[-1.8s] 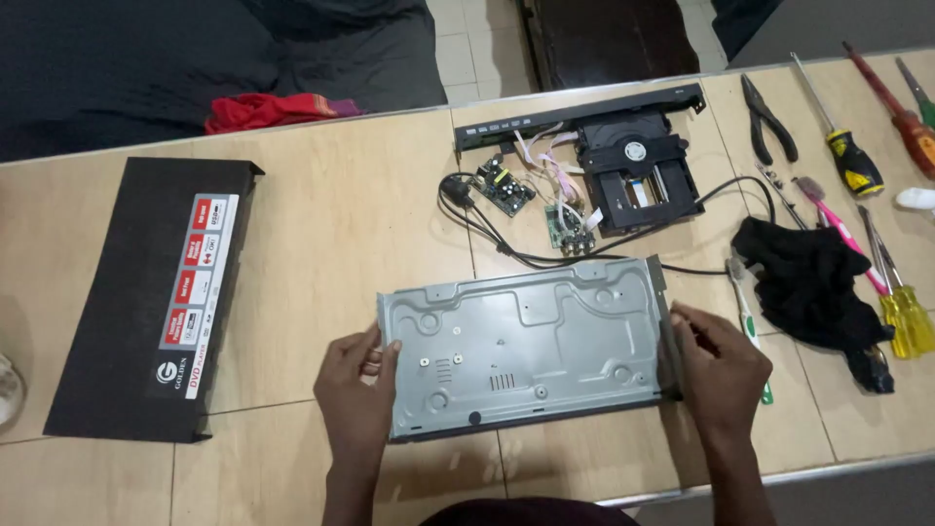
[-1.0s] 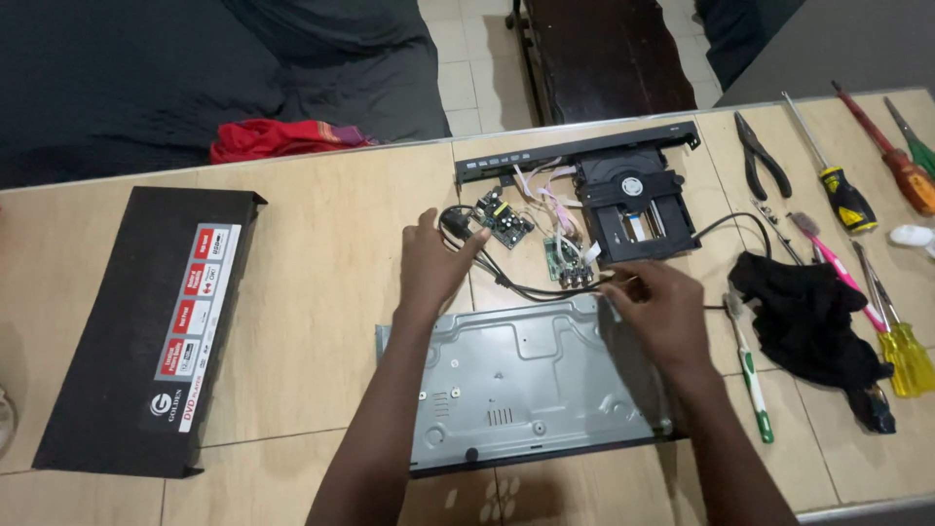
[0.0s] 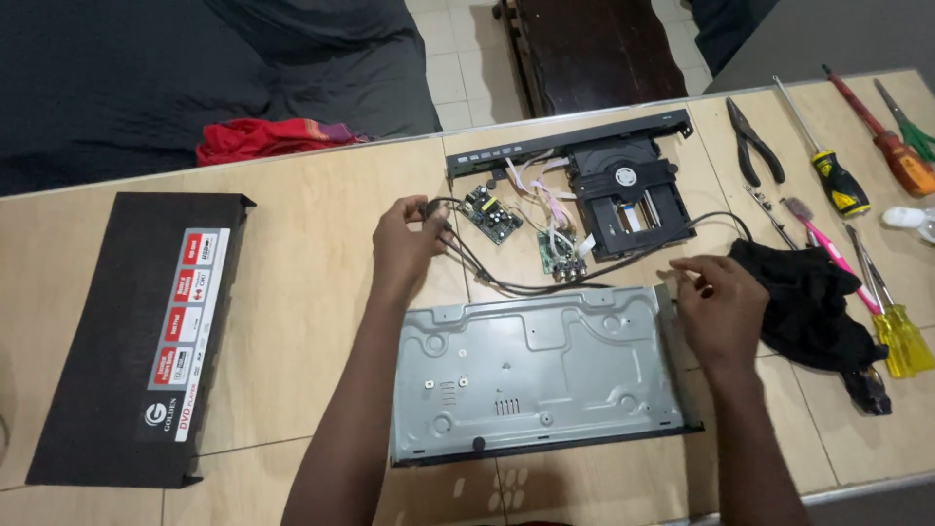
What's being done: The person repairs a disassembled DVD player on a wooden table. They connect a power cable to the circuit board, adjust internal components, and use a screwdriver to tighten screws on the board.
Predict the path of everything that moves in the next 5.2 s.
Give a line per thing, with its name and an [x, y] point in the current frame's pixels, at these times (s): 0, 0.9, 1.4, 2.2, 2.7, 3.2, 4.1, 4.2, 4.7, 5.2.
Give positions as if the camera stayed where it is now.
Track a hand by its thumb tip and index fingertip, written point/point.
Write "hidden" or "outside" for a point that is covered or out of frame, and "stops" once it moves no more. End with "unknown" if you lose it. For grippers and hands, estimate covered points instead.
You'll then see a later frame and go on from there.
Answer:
black power cable with plug: [526, 288] [559, 270] [559, 257] [571, 218] [585, 224] [592, 232] [546, 392] [426, 494] [346, 476] [295, 467]
left hand: [446, 210]/[429, 201] [472, 267]/[481, 267] [496, 286]/[470, 230] [482, 237]/[475, 230] [467, 234]/[460, 211] [456, 220]/[456, 218] [140, 396]/[174, 363] [196, 411]/[221, 391] [300, 346]/[279, 329] [383, 376]/[371, 344]
right hand: [686, 276]/[674, 261] [712, 273]/[698, 267] [747, 241]/[731, 231] unknown

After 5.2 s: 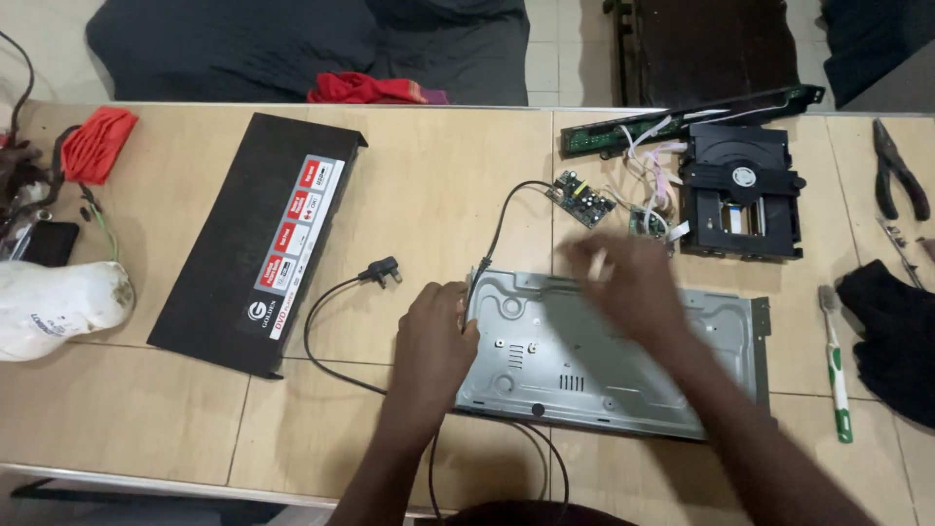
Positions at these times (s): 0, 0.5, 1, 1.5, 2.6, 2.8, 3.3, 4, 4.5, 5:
black power cable with plug: [373, 389] [367, 387] [349, 402] [338, 457] [347, 473] [350, 469] [346, 459] [347, 456] [347, 457] [350, 468]
power circuit board with yellow transformer: [581, 199] [580, 196] [578, 285] [566, 321] [561, 315] [562, 316] [569, 306] [566, 309] [574, 317] [576, 325]
left hand: [468, 324]/[460, 293] [475, 320]/[475, 290] [439, 457]/[464, 430] [482, 460]/[468, 433] [484, 427]/[477, 431] [486, 426]/[480, 424] [490, 425]/[479, 419] [464, 436]/[472, 430] [489, 431]/[480, 427] [486, 422]/[481, 419]
right hand: [561, 280]/[562, 262] [581, 225]/[588, 175] [588, 309]/[582, 252] [579, 342]/[571, 294] [574, 341]/[552, 290] [572, 339]/[550, 287] [571, 330]/[560, 276] [575, 331]/[546, 281] [575, 342]/[551, 291] [578, 352]/[551, 300]

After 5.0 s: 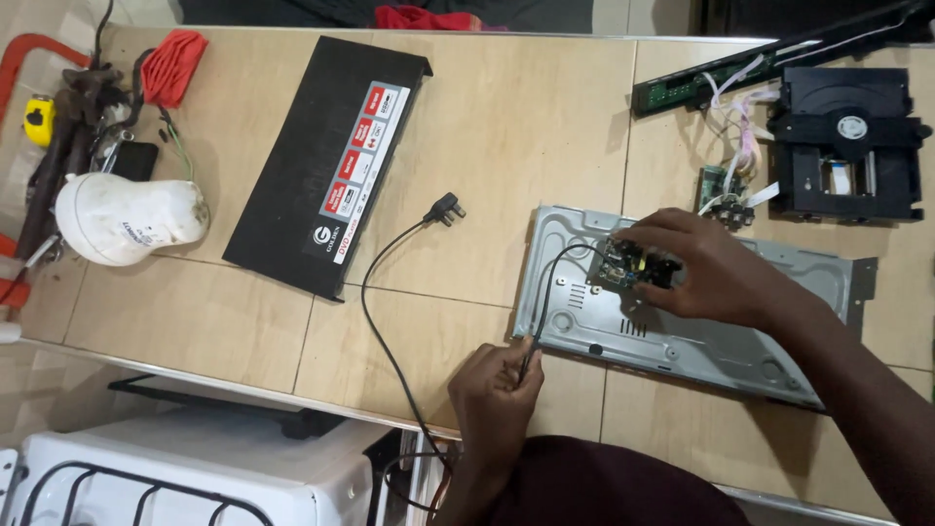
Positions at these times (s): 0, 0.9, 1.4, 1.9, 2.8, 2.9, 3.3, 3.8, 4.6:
black power cable with plug: [402, 380] [402, 379] [401, 395] [400, 403] [389, 358] stops
power circuit board with yellow transformer: [636, 267] [624, 248] [638, 246] stops
left hand: [536, 351]/[531, 347] [536, 353]/[525, 342] [540, 355]/[533, 343] [534, 350]/[536, 347] [534, 346]/[535, 344] [537, 349]/[537, 347] [544, 353]/[549, 354] [543, 354]/[543, 349] [545, 350]/[532, 356]
right hand: [637, 292]/[613, 236] [600, 293]/[584, 254] [537, 332]/[520, 321] [531, 332]/[518, 324] [545, 336]/[524, 323] [549, 338]/[525, 326] [541, 333]/[529, 325] [541, 333]/[530, 328] [544, 330]/[538, 313]

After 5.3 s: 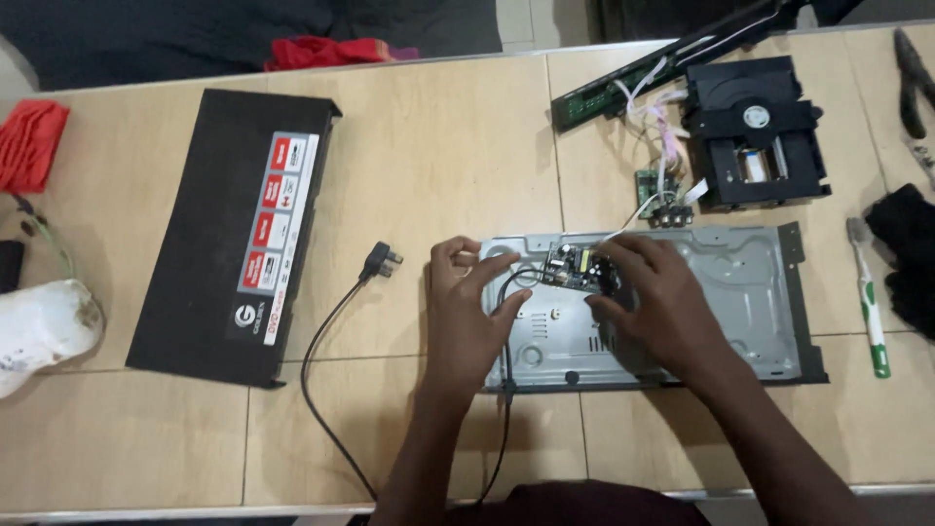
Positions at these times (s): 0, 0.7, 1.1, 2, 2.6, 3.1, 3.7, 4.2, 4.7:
black power cable with plug: [333, 438] [367, 384] [344, 394] [443, 209] stops
power circuit board with yellow transformer: [580, 269] [589, 285] [586, 298] [580, 302] [595, 290] [625, 265] stops
green circuit board with AV jacks: [662, 197] [662, 197] [662, 197] [662, 197] [662, 197] [660, 203] [661, 194] [649, 246] [633, 301]
black disc drive mechanism: [754, 133] [754, 133] [754, 133] [754, 133] [754, 133] [735, 138] [749, 127] [756, 170] [753, 229]
long black front panel: [679, 61] [679, 61] [679, 61] [679, 61] [679, 61] [679, 61] [679, 61] [645, 88] [653, 116]
left hand: [526, 295]/[513, 260] [509, 289]/[522, 268] [505, 304]/[506, 274] [574, 348]/[549, 259] [562, 341]/[572, 277] [689, 245]/[652, 120] [693, 229]/[652, 89] [697, 283]/[659, 123] [649, 261]/[625, 175]
right hand: [596, 300]/[598, 245] [612, 317]/[635, 221] [608, 339]/[630, 231] [596, 341]/[627, 246] [734, 204]/[764, 173] [675, 163]/[802, 81] [683, 146]/[825, 65] [689, 194]/[848, 109] [688, 250]/[830, 179]

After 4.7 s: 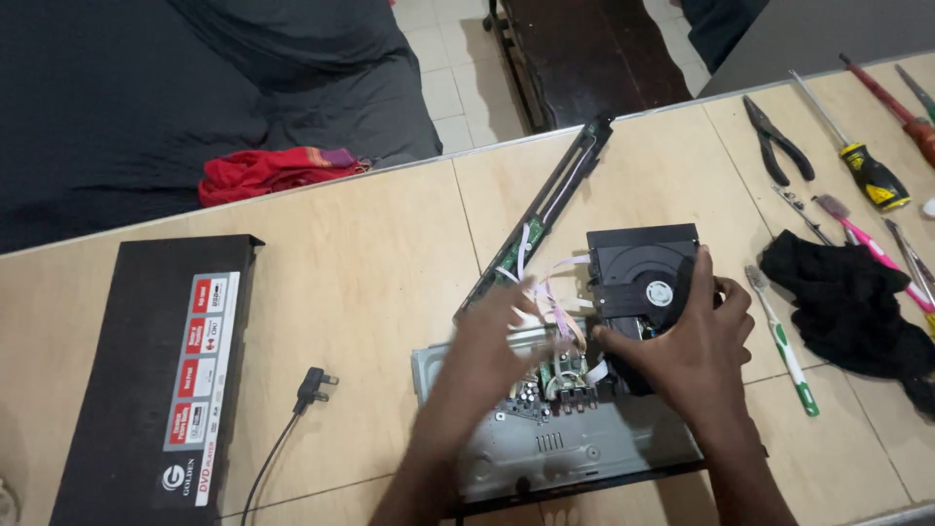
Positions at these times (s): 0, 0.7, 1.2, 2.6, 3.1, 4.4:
power circuit board with yellow transformer: [523, 397] [523, 397] [523, 397] [513, 408] [507, 434] [471, 478]
green circuit board with AV jacks: [570, 378] [565, 394] [565, 394] [565, 394] [576, 403] hidden
black disc drive mechanism: [653, 304] [646, 320] [640, 335] [655, 356] stops
long black front panel: [541, 216] [571, 220] [584, 255] [570, 280] stops
left hand: [563, 352]/[530, 269] [472, 296]/[500, 262] [470, 307]/[503, 277] [514, 408]/[525, 371] [510, 424]/[519, 382] [510, 475]/[494, 430]
right hand: [600, 331]/[707, 249] [598, 349]/[700, 263] [586, 371]/[684, 281] [561, 452]/[549, 364] [573, 463]/[550, 370] [511, 487]/[492, 413]

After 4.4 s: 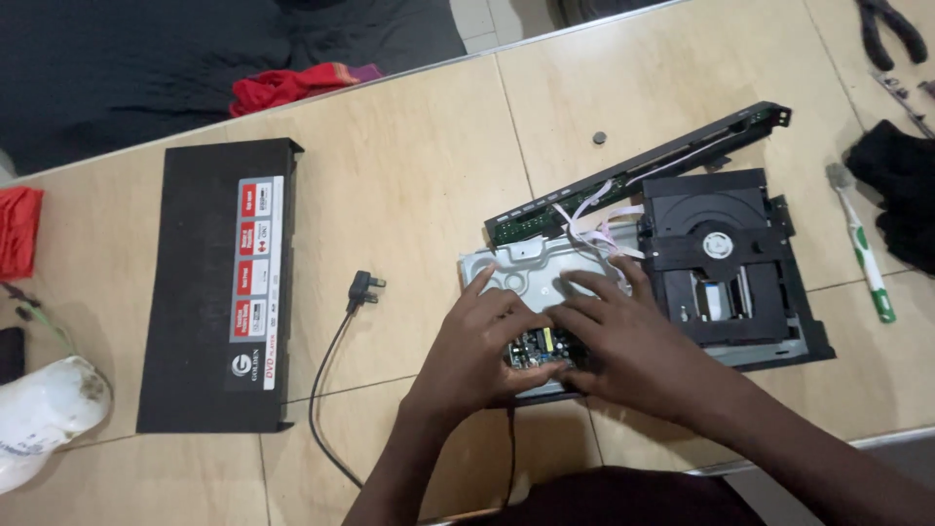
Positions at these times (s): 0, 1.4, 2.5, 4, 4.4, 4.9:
black power cable with plug: [317, 434] [332, 471] [328, 463] stops
power circuit board with yellow transformer: [539, 348] [535, 337] [531, 329] [534, 341] stops
left hand: [567, 363]/[551, 321] [499, 418]/[509, 413] [462, 367]/[451, 351] [474, 325]/[482, 291] [481, 334]/[478, 298] [494, 353]/[495, 313]
right hand: [563, 380]/[546, 310] [559, 359]/[545, 311] [552, 357]/[534, 302] [553, 370]/[534, 316] [557, 366]/[536, 318] [567, 359]/[539, 314]

